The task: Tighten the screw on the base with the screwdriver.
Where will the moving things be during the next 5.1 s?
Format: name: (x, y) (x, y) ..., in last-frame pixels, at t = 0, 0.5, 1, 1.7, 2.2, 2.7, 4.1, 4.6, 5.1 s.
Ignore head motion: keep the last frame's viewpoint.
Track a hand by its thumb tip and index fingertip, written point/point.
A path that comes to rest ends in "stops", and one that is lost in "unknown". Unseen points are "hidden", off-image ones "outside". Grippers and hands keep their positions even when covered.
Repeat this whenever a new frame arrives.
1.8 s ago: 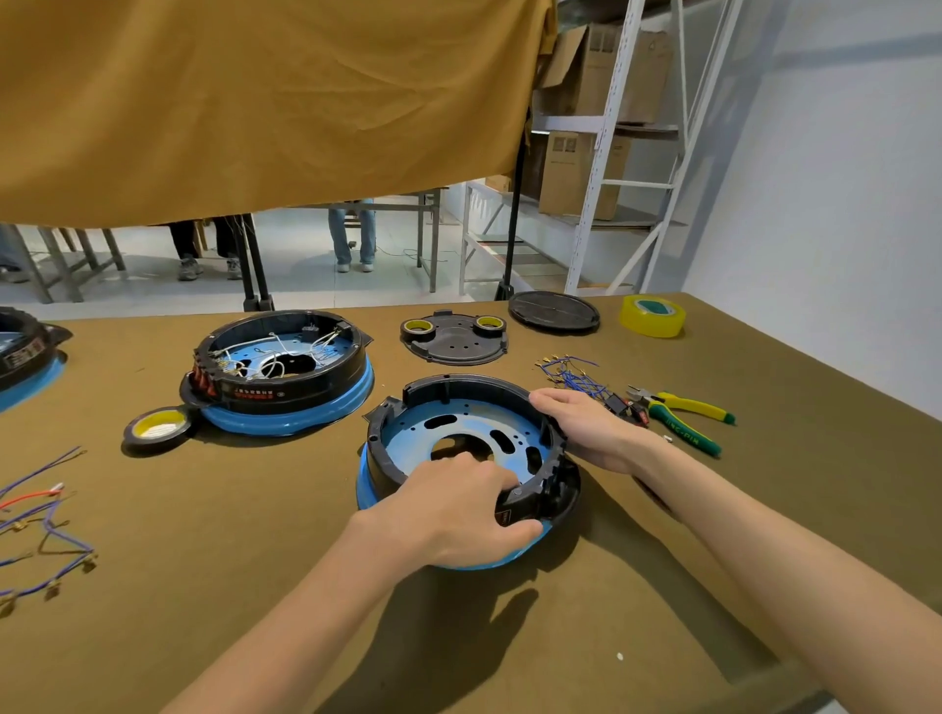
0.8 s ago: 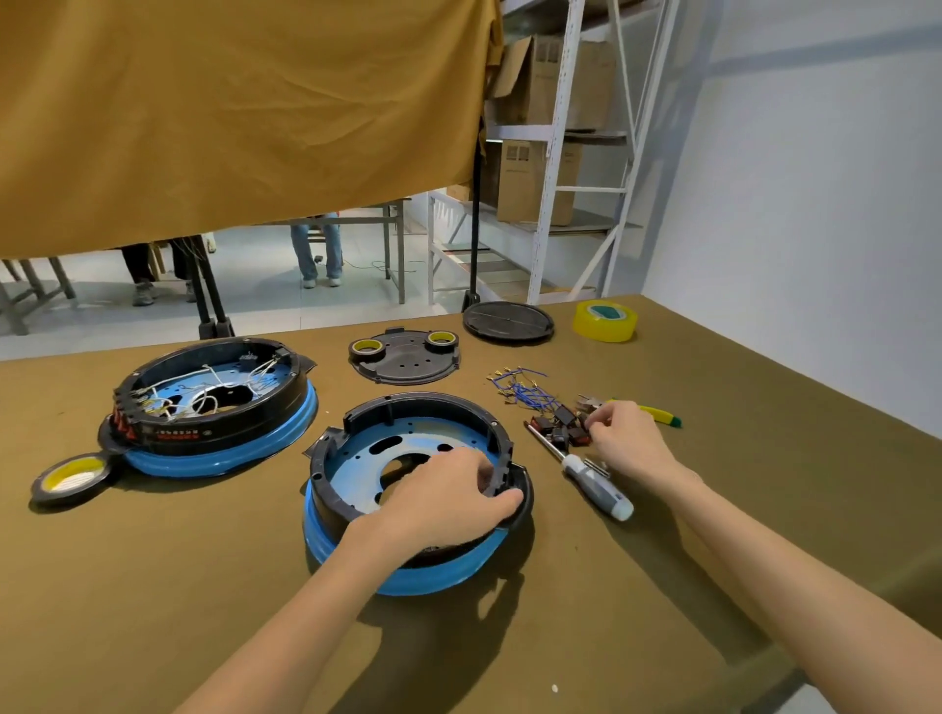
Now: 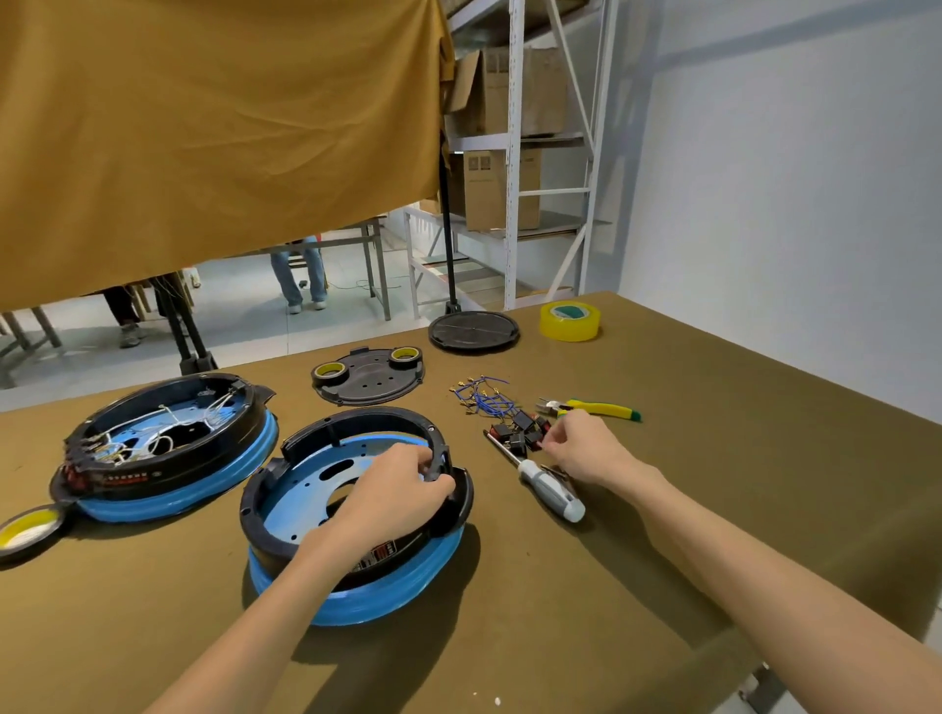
black plastic ring housing: (353, 493) (328, 492) (313, 508) (309, 500) (308, 493) (314, 497) (314, 503) (334, 426) (331, 442)
blue round base plate: (355, 523) (353, 534) (346, 532) (344, 519) (351, 508) (353, 513) (361, 519) (411, 414) (383, 326)
long silver screw: hidden (466, 447) (463, 449) hidden hidden (424, 439) (444, 450) (425, 358) (339, 379)
left hand: (447, 474)/(442, 490) (417, 458)/(424, 460) (413, 488)/(402, 476) (398, 478)/(403, 464) (394, 459)/(399, 446) (404, 473)/(410, 458) (399, 449)/(393, 409) (336, 397)/(332, 344) (265, 397)/(270, 384)
right hand: (549, 441)/(553, 457) (471, 453)/(473, 453) (467, 452)/(467, 458) (437, 474)/(432, 455) (434, 456)/(436, 447) (449, 453)/(434, 451) (440, 471)/(440, 477) (436, 358)/(450, 355) (353, 369)/(383, 348)

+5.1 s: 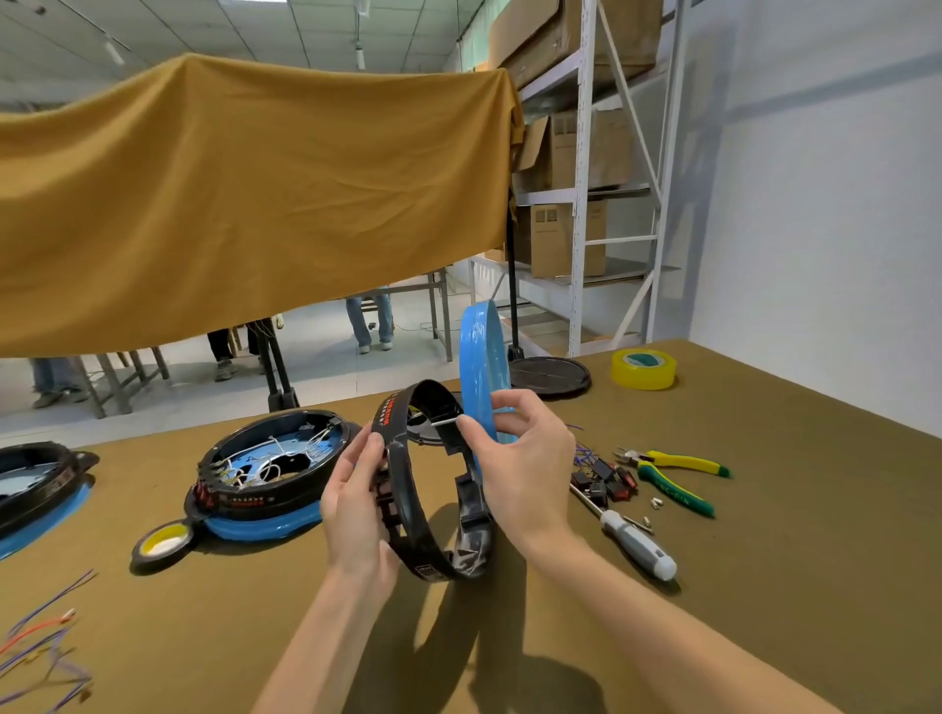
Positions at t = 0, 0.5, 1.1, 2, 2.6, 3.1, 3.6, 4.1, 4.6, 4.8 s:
black plastic ring housing: (431, 480) (436, 485) (439, 487) (459, 460) (435, 456) (452, 494) (439, 481) (428, 478) (428, 467) (440, 428)
blue round base plate: (484, 375) (467, 366) (472, 367) (518, 456) (473, 489) (463, 519) (461, 515) (451, 504) (462, 492) (467, 465)
left hand: (380, 436)/(380, 424) (398, 444)/(394, 425) (405, 442)/(400, 423) (474, 425)/(455, 391) (491, 420)/(477, 382) (533, 490)/(532, 451) (493, 460)/(504, 428) (501, 489)/(480, 425) (511, 518)/(470, 413) (482, 469)/(437, 393)
right hand: (457, 414)/(483, 395) (438, 410)/(462, 392) (444, 410)/(466, 389) (519, 388)/(522, 381) (515, 426)/(510, 431) (540, 514)/(548, 508) (516, 487)/(519, 486) (497, 473)/(502, 472) (503, 466)/(505, 451) (488, 415)/(486, 400)

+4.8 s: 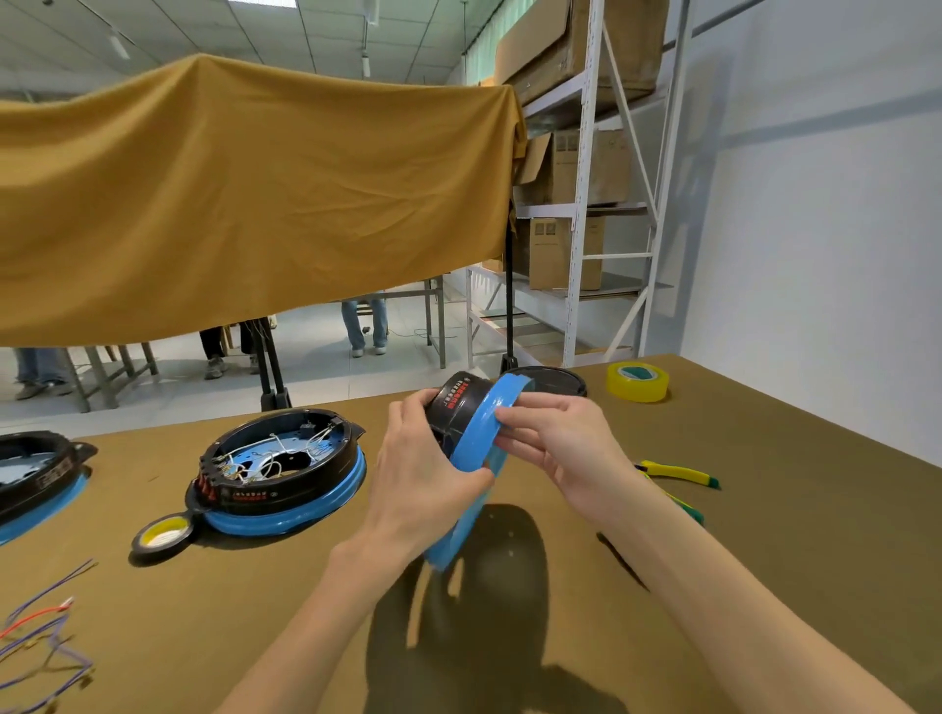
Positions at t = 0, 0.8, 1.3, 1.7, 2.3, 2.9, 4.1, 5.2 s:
black plastic ring housing: (449, 427) (456, 593) (448, 612) (458, 613) (460, 614) (461, 585) (470, 581) (474, 593)
blue round base plate: (474, 464) (479, 527) (468, 547) (471, 542) (476, 552) (476, 529) (485, 530) (490, 536)
grey-handled screwdriver: (623, 535) (623, 535) (623, 535) hidden hidden (627, 545) (463, 491) (398, 445)
left hand: (488, 468)/(447, 394) (404, 508)/(410, 514) (383, 522)/(381, 540) (385, 509)/(380, 545) (400, 522)/(394, 540) (400, 514)/(394, 534) (382, 482)/(403, 548) (384, 494)/(400, 555)
right hand: (495, 416)/(493, 402) (404, 471)/(392, 460) (392, 510)/(368, 516) (515, 488)/(527, 476) (559, 508)/(557, 498) (601, 504)/(610, 514) (454, 484)/(467, 478) (374, 407)/(388, 390)

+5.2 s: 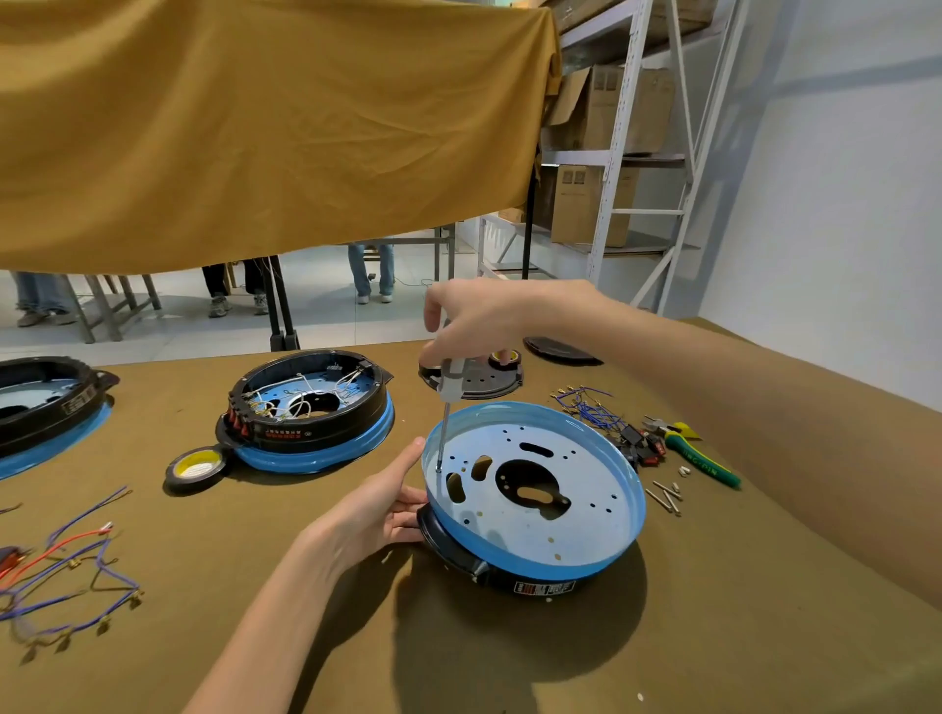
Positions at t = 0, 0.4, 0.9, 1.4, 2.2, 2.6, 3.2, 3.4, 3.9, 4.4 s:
grey-handled screwdriver: (449, 392) (452, 389) (459, 379) (464, 372) (472, 371) (466, 377) stops
left hand: (428, 441)/(437, 502) (427, 444)/(438, 505) (415, 474)/(430, 501) (429, 490)/(441, 504) (428, 494)/(443, 498) (426, 496)/(443, 502) stops
right hand: (427, 350)/(439, 334) (439, 352)/(440, 332) (425, 335)/(460, 336) (439, 335)/(459, 328) (460, 341)/(464, 316) (439, 340)/(456, 319) (445, 357)/(455, 333) (443, 348)/(452, 325) (455, 359)/(443, 327) (453, 366)/(443, 323)

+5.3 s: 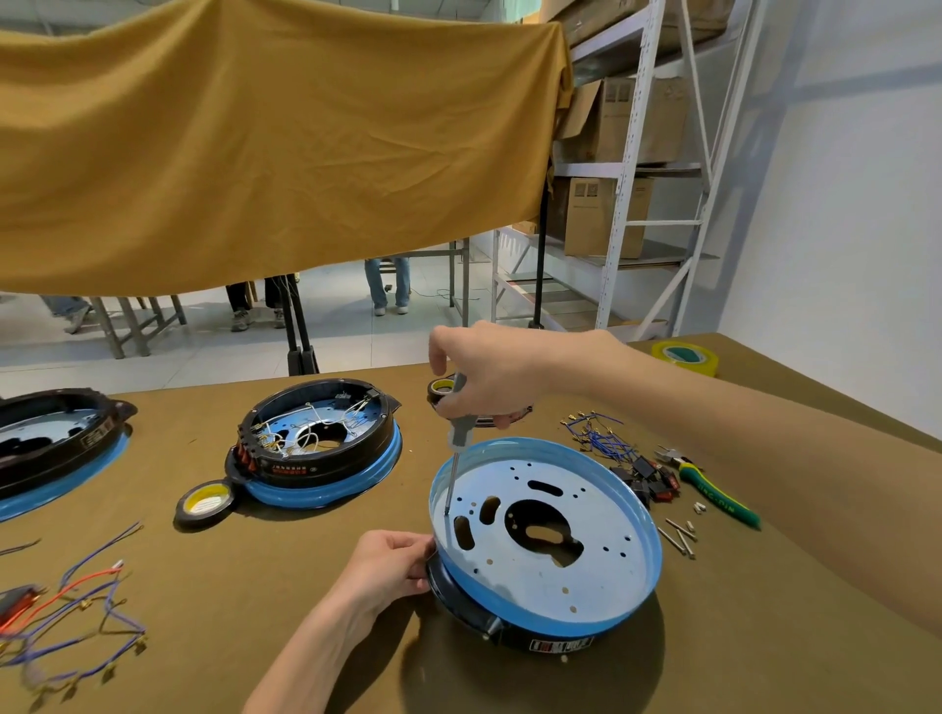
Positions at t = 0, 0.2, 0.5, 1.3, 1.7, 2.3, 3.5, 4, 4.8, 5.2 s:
left hand: (429, 541)/(446, 548) (430, 541)/(446, 548) (429, 541)/(445, 547) (431, 538)/(444, 551) (429, 535)/(440, 550) (430, 535)/(440, 549) (434, 525)/(441, 544) (442, 492)/(453, 525) (438, 486)/(450, 517) (441, 490)/(452, 526)
right hand: (441, 400)/(444, 372) (448, 414)/(443, 367) (448, 409)/(442, 371) (444, 416)/(429, 373) (423, 403)/(432, 371) (437, 413)/(426, 368) (434, 405)/(436, 357) (434, 408)/(443, 380) (431, 397)/(429, 362) (433, 399)/(435, 374)

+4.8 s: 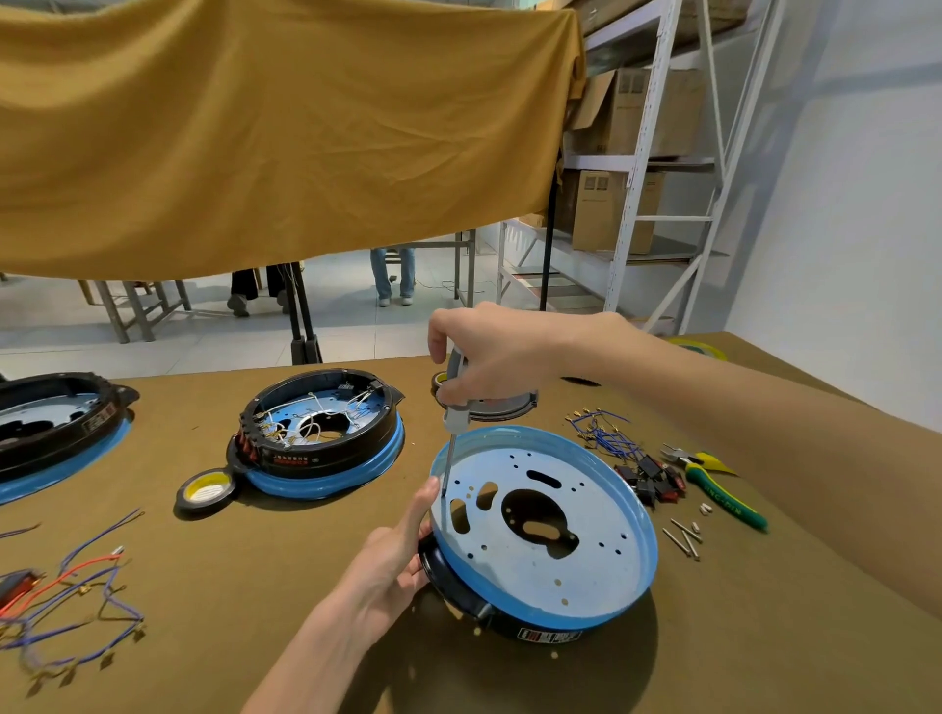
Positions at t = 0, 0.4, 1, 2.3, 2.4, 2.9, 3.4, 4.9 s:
black plastic ring housing: (523, 579) (525, 582) (527, 582) (528, 585) (528, 583) (474, 571) (504, 437) (495, 522)
blue round base plate: (543, 526) (546, 529) (547, 528) (547, 529) (546, 529) (502, 511) (529, 470) (496, 532)
grey-handled screwdriver: (455, 418) (457, 420) (460, 421) (465, 424) (468, 429) (626, 455) (620, 494) (623, 540)
left hand: (441, 481)/(453, 512) (444, 486)/(454, 522) (446, 488)/(452, 524) (449, 494)/(448, 528) (450, 493)/(449, 528) (434, 504)/(431, 498) (510, 508)/(514, 408) (482, 513)/(484, 505)
right hand: (436, 391)/(435, 355) (439, 393)/(441, 367) (461, 411)/(450, 384) (457, 411)/(473, 392) (465, 416)/(481, 396) (621, 470)/(650, 467) (608, 491)/(627, 499) (557, 483)/(561, 476)

